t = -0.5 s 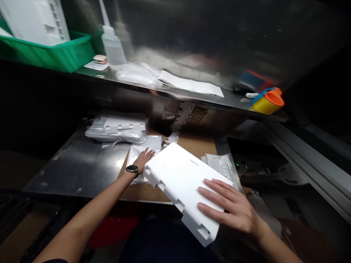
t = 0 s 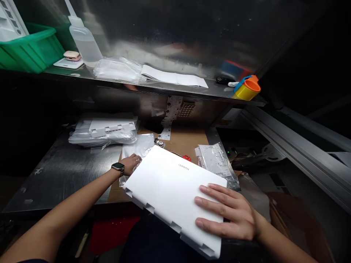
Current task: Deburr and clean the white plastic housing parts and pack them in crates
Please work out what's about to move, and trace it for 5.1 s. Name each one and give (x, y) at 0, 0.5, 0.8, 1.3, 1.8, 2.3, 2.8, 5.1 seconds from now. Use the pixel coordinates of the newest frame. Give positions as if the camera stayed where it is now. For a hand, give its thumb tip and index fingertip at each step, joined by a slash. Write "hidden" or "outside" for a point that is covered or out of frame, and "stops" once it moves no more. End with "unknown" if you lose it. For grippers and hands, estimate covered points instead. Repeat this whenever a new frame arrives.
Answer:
white plastic housing panel: (175, 197) (190, 181) (210, 171) (193, 180) (165, 190) (187, 186) hidden (198, 165)
clear plastic bag: (136, 151) (134, 164) (134, 164) (135, 167) (136, 166) (136, 166) (136, 161) (139, 164)
left hand: (142, 161)/(141, 161) (138, 180)/(138, 174) (136, 176)/(136, 171) (130, 166)/(130, 166) unknown
right hand: (207, 224)/(197, 225) (210, 195)/(206, 182) (219, 183)/(222, 177) (211, 184)/(206, 180) (185, 175)/(180, 175) (205, 180)/(200, 178) unknown

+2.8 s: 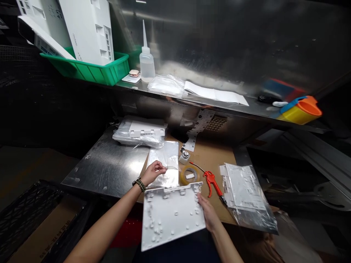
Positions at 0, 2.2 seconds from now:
left hand: (165, 168)/(165, 167) (198, 181)/(195, 167)

